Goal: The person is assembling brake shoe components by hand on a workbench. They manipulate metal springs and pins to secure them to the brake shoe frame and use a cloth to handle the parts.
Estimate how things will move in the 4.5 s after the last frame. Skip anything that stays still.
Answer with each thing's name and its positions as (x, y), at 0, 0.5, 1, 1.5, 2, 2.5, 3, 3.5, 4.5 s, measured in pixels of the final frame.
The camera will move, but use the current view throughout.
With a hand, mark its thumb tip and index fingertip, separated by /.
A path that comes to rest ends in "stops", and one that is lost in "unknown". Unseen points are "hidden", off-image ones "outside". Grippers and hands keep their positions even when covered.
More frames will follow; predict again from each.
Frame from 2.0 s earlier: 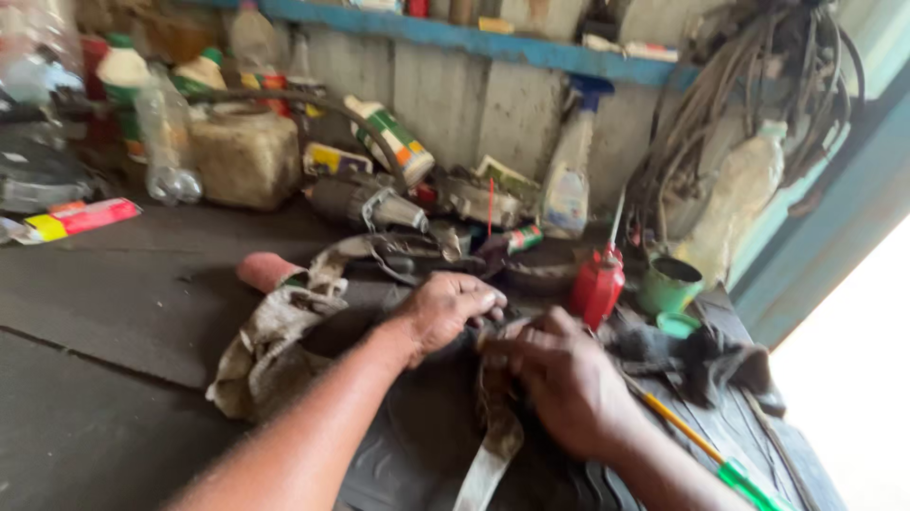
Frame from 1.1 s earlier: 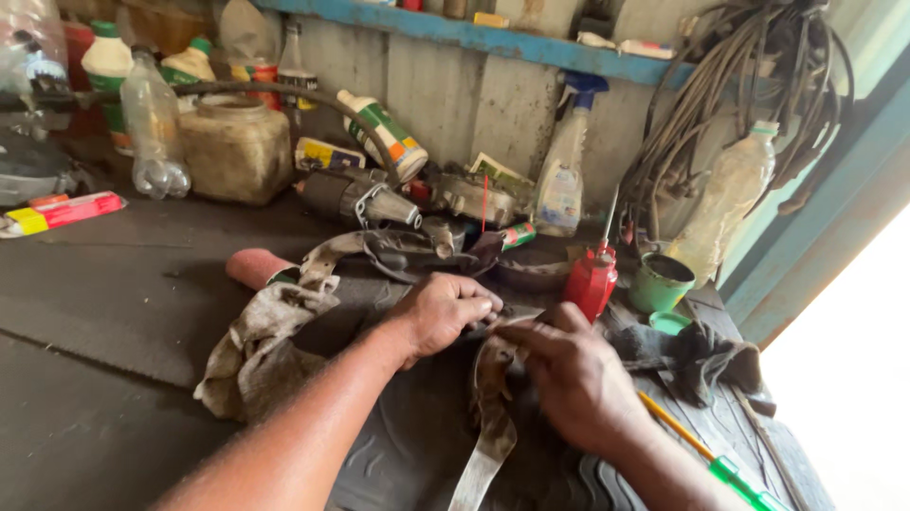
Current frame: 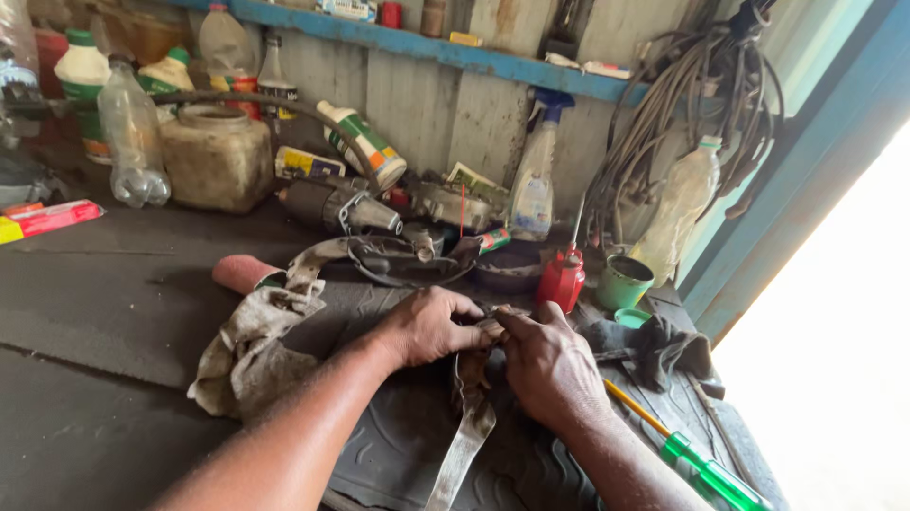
curved metal brake shoe with lever: (472, 369) (467, 365) (458, 366) (458, 371) (448, 371) (465, 383) stops
small folded piece of sandpaper: (493, 318) (520, 310) (532, 303) (507, 308) (501, 300) (503, 318) (507, 318) hidden hidden
left hand: (496, 339)/(483, 323) (477, 339)/(476, 322) (484, 342)/(475, 320) (497, 337)/(484, 322) (484, 324)/(484, 313) (497, 339)/(494, 324) (492, 340)/(496, 325) (501, 342)/(492, 329) (499, 343)/(495, 331)
right hand: (517, 340)/(507, 312) (526, 332)/(517, 306) (539, 318)/(538, 299) (520, 330)/(509, 306) (508, 316)/(504, 300) (514, 338)/(508, 317) (518, 341)/(505, 322) (514, 341)/(506, 312) (522, 344)/(515, 319)

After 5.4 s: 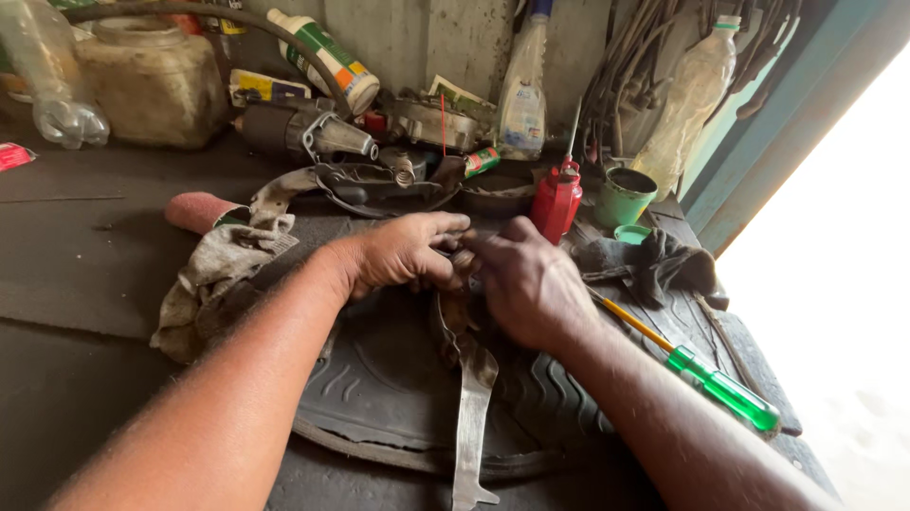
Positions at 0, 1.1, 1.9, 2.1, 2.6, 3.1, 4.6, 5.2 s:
curved metal brake shoe with lever: (452, 315) (455, 326) (452, 295) (449, 305) (449, 302) (445, 301) (447, 303) (457, 296)
small folded piece of sandpaper: (466, 240) (424, 275) (489, 233) (497, 232) (511, 230) (510, 230) (520, 232) (530, 222)
left hand: (448, 277)/(472, 227) (449, 204)/(453, 213) (473, 226)/(477, 229) (486, 264)/(484, 244) (502, 264)/(508, 248) (500, 261)/(507, 244) (482, 261)/(488, 238) (489, 259)/(501, 236)
right hand: (480, 267)/(457, 231) (457, 300)/(426, 274) (508, 255)/(495, 235) (508, 252)/(498, 235) (516, 250)/(514, 237) (518, 253)/(517, 240) (521, 252)/(524, 243) (521, 242)/(528, 248)

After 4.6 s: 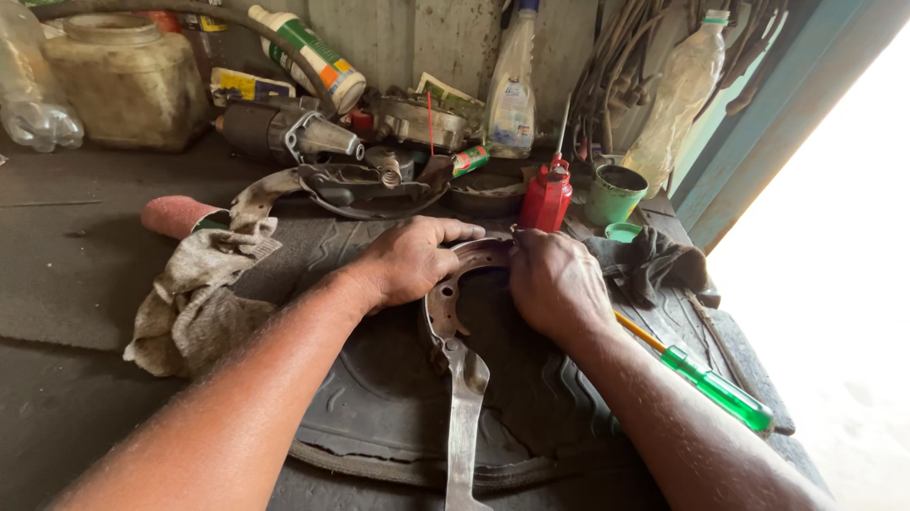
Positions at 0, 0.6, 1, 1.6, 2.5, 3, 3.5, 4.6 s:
small folded piece of sandpaper: (515, 230) (525, 220) (519, 220) (523, 222) (516, 221) (513, 221) (510, 224) (468, 225)
left hand: (477, 261)/(482, 237) (484, 259)/(495, 234) (490, 263)/(496, 241) (477, 260)/(497, 237) (458, 264)/(481, 235) (454, 263)/(481, 236) (455, 267)/(484, 240) (469, 258)/(452, 200)
right hand: (516, 251)/(520, 241) (516, 240)/(523, 246) (516, 237)/(522, 239) (515, 239)/(525, 239) (513, 235)/(516, 226) (510, 237)/(514, 230) (507, 236)/(512, 230) (485, 247)/(475, 229)

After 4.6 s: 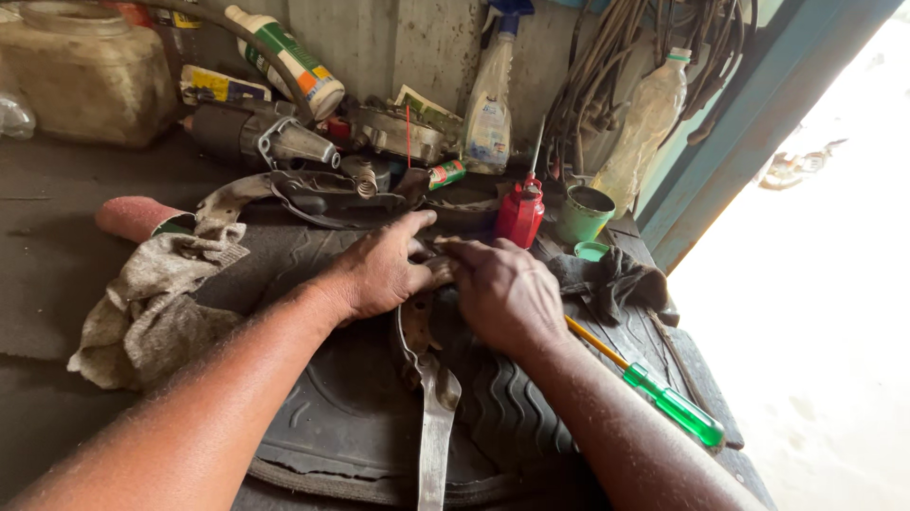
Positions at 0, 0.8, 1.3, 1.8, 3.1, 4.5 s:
curved metal brake shoe with lever: (415, 326) (408, 310) (404, 302) stops
small folded piece of sandpaper: (442, 244) (446, 251) (412, 260) (369, 301) (393, 313) (397, 309)
left hand: (441, 277)/(427, 217) (413, 277)/(407, 270) (383, 244)/(394, 252) (418, 271)/(411, 272) stops
right hand: (457, 267)/(448, 248) (456, 276)/(449, 251) (428, 292)/(412, 259) (405, 327)/(372, 302) (431, 330)/(392, 310) (431, 318)/(391, 307)

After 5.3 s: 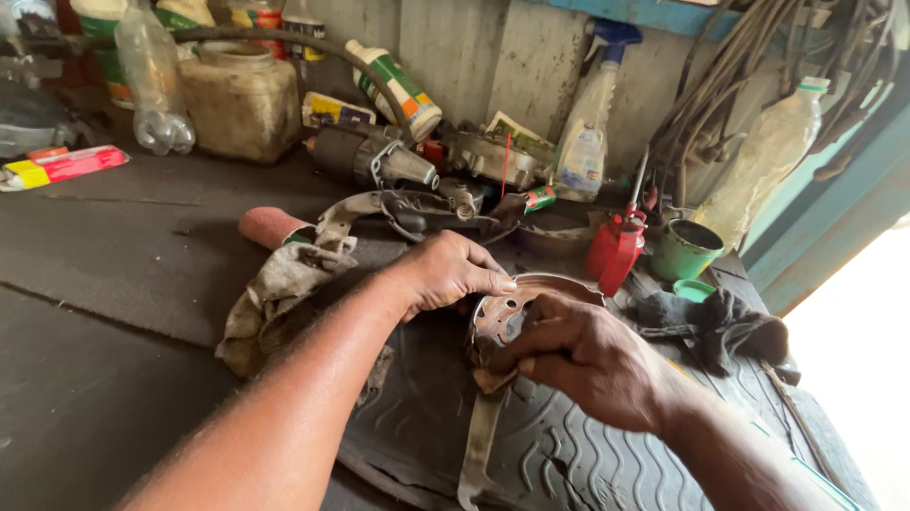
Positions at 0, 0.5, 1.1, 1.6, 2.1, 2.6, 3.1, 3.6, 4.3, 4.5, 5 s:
small folded piece of sandpaper: (492, 378) (535, 334) (516, 317) (498, 315) (549, 302) (532, 315) (521, 313) (504, 327) (506, 325) (505, 327) (520, 314)
right hand: (535, 370)/(504, 370) (561, 331)/(550, 319) (542, 341)/(519, 316) (533, 332)/(507, 308) (567, 314)/(568, 303) (531, 294)/(535, 290) (522, 291)/(523, 286) (509, 292)/(517, 285) (503, 298)/(508, 294) (507, 301)/(509, 297) (520, 279)/(506, 279)

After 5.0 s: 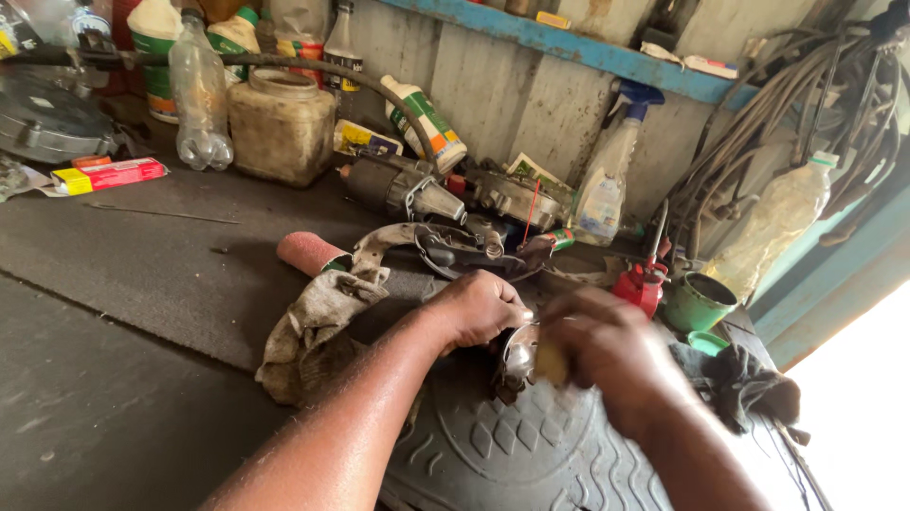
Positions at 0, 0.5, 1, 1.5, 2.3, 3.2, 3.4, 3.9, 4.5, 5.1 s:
small folded piece of sandpaper: (550, 362) (582, 348) (581, 381) (606, 354) (543, 359) (543, 358) hidden hidden hidden hidden
right hand: (553, 328)/(538, 326) (577, 353)/(594, 351) (596, 391)/(602, 370) (597, 352)/(608, 339) (564, 397)/(537, 352) (553, 393)/(530, 355) (554, 397)/(526, 364) (553, 395)/(531, 368) (546, 391)/(523, 373) (558, 394)/(539, 355)

